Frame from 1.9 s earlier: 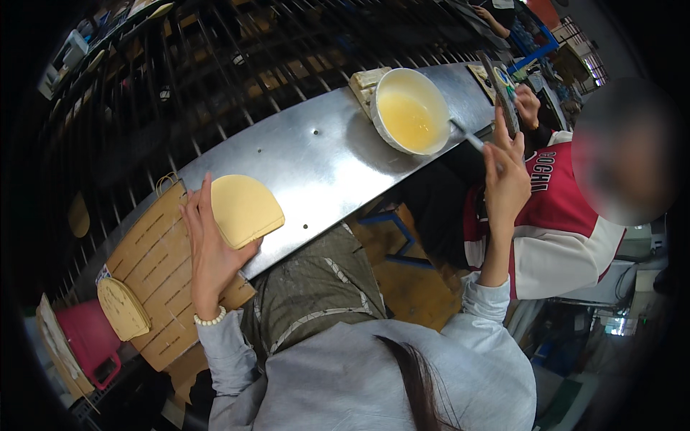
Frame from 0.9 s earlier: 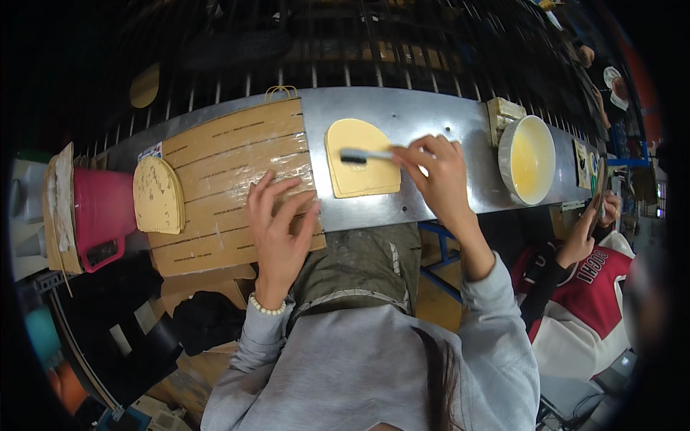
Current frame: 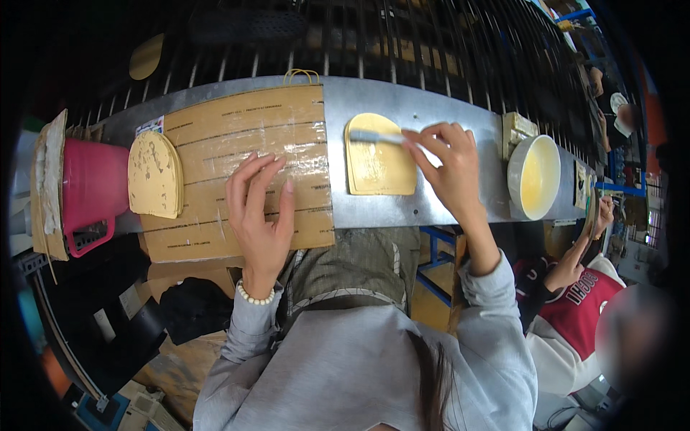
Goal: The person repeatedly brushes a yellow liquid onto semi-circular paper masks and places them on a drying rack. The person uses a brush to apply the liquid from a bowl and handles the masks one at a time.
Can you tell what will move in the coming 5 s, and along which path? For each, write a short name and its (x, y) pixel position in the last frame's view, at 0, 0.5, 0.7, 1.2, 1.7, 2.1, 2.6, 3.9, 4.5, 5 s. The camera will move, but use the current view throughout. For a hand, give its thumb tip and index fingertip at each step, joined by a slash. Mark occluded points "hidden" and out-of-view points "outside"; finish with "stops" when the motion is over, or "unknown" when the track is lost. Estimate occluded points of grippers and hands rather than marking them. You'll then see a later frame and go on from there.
grey toothbrush with black bristles: (390, 139) (401, 169) (418, 175) (414, 166) (433, 199) (443, 199) (423, 179) (438, 127) (476, 206) (458, 195)
single yellow semicircular sheet: (381, 155) (381, 155) (381, 155) (381, 155) (387, 160) (387, 159) (388, 159) (395, 166) (402, 166) (399, 160)
stack of plain yellow semicircular sheets: (378, 159) (378, 159) (378, 159) (378, 159) (385, 164) (385, 162) (385, 163) (392, 170) stops
left hand: (286, 186)/(282, 163) (275, 186)/(263, 161) (292, 190)/(262, 155) (359, 199)/(344, 104) (363, 191)/(349, 105) (363, 191)/(350, 105) (362, 193)/(355, 115) (367, 197)/(354, 108) (387, 223)/(375, 135) (402, 202)/(375, 145)
right hand: (410, 153)/(406, 137) (418, 174)/(416, 165) (431, 182)/(430, 173) (430, 172)/(430, 164) (445, 199)/(444, 195) (449, 204)/(450, 196) (440, 190)/(439, 179) (445, 147)/(446, 139) (441, 202)/(427, 189) (428, 203)/(413, 187)

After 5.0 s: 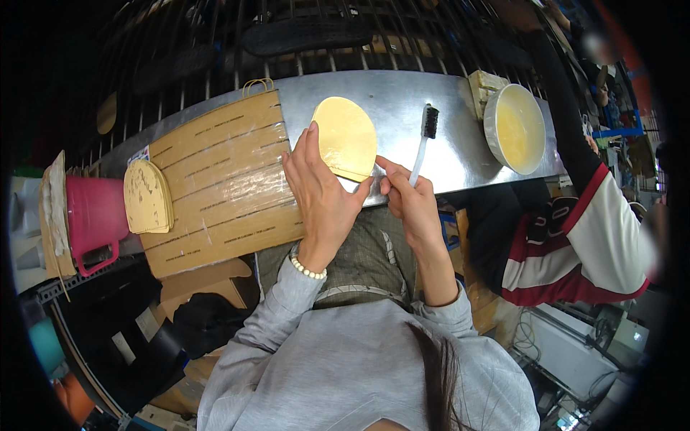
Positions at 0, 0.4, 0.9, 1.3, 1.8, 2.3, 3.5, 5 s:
grey toothbrush with black bristles: (420, 156) (430, 156) (417, 150) (427, 150) (433, 144) (439, 136) (477, 158) (469, 162)
single yellow semicircular sheet: (344, 136) (346, 135) (350, 132) (354, 132) (356, 129) (358, 119) (405, 96) (347, 148)
stack of plain yellow semicircular sheets: (342, 143) (343, 146) (347, 143) (351, 143) (352, 142) (343, 142) (360, 137) (377, 141)
left hand: (366, 178)/(312, 126) (366, 179)/(317, 116) (371, 174)/(314, 116) (372, 177)/(314, 116) (372, 176)/(313, 113) (380, 167)/(288, 116) (362, 161)/(325, 119) (337, 206)/(324, 75)
right hand: (389, 171)/(374, 161) (391, 170)/(378, 162) (375, 170)/(372, 180) (379, 170)/(375, 175) (382, 165)/(378, 171) (395, 154)/(400, 169) (443, 154)/(440, 170) (413, 187)/(401, 174)

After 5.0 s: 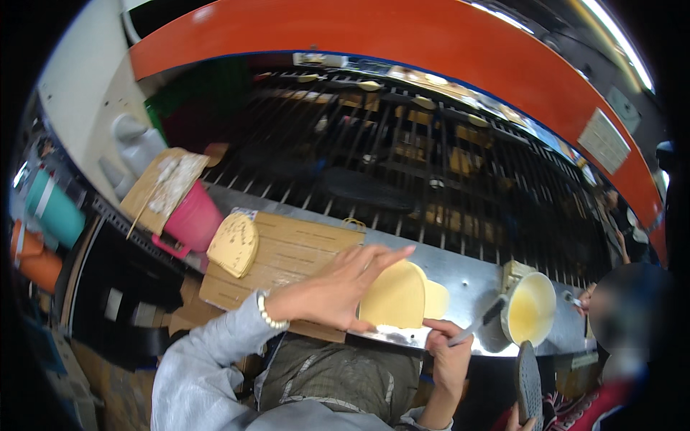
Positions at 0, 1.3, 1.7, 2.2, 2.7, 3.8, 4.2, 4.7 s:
grey toothbrush with black bristles: (472, 326) (480, 308) (479, 308) (475, 310) (472, 308) (468, 304) (482, 298) (462, 296)
single yellow semicircular sheet: (395, 295) hidden (270, 162) stops
left hand: (373, 327)/(403, 244) (273, 154)/(254, 137) (253, 134)/(233, 135) (261, 152)/(245, 148) (278, 115)/(272, 118) (470, 409)/(523, 371) (397, 413)/(427, 358) (405, 328)/(402, 264)
right hand: (428, 333)/(423, 325) (470, 311)/(467, 307) (467, 311)/(462, 307) (465, 315)/(462, 310) (461, 315)/(460, 310) (464, 309)/(471, 302) (476, 308)/(479, 301) (453, 304)/(455, 299)

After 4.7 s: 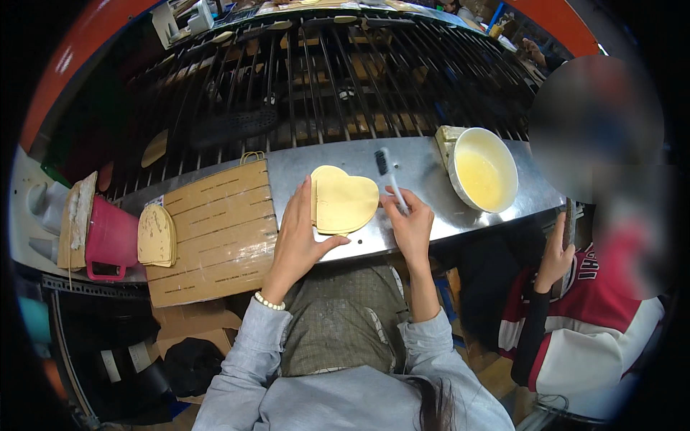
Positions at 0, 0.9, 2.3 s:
grey toothbrush with black bristles: (394, 184) (490, 202) (520, 200)
stack of plain yellow semicircular sheets: (343, 200) (329, 200) (323, 206)
left hand: (344, 243)/(305, 176) (335, 234)/(308, 166) (343, 242)/(320, 181)
right hand: (387, 197)/(388, 191) (479, 219)/(482, 212) (531, 224)/(530, 209)

